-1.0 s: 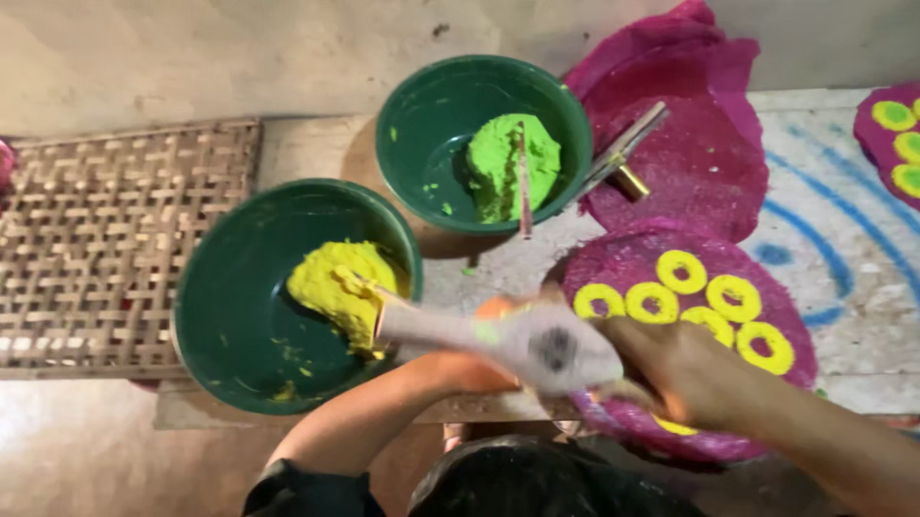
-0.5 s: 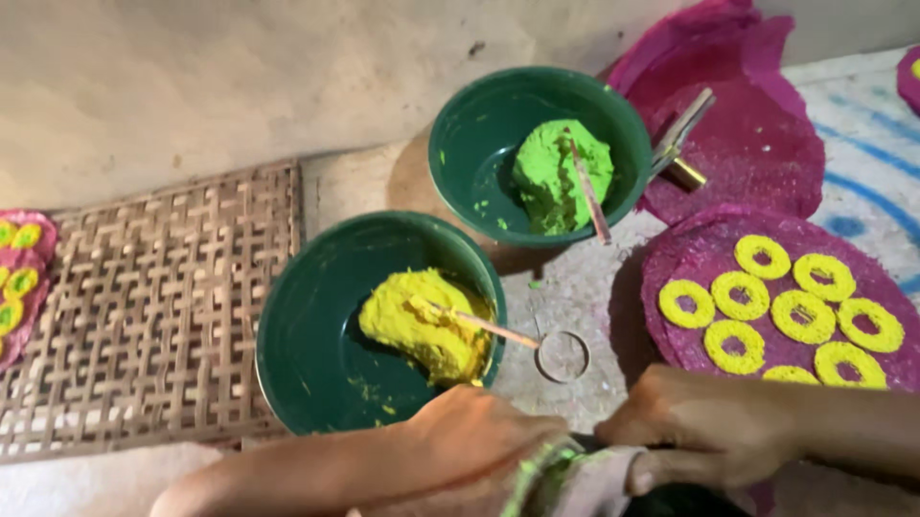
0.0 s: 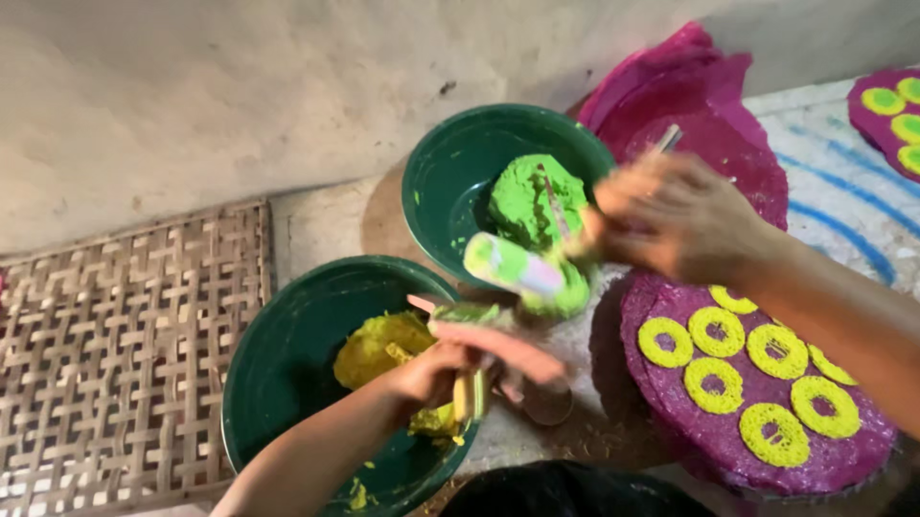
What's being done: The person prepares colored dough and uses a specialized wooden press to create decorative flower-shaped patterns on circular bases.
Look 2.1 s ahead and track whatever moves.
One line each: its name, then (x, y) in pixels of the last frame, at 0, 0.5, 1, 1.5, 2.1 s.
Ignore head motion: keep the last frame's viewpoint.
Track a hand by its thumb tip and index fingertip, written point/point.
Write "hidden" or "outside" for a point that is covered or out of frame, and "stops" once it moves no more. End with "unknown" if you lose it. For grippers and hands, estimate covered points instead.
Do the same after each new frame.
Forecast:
wooden dough press with white plunger: (482, 337) (432, 210) (430, 216) (431, 213) (479, 220)
wooden spatula with green dough: (556, 208) (562, 177) (558, 180) (635, 214) (602, 216)
left hand: (466, 360)/(498, 361) (457, 211)/(432, 198) (454, 214)/(431, 206) (455, 211)/(437, 201) (500, 221)/(471, 192)
right hand: (607, 223)/(587, 225) (601, 196)/(599, 190) (516, 204)/(527, 205) (581, 251)/(561, 256) (627, 223)/(607, 211)

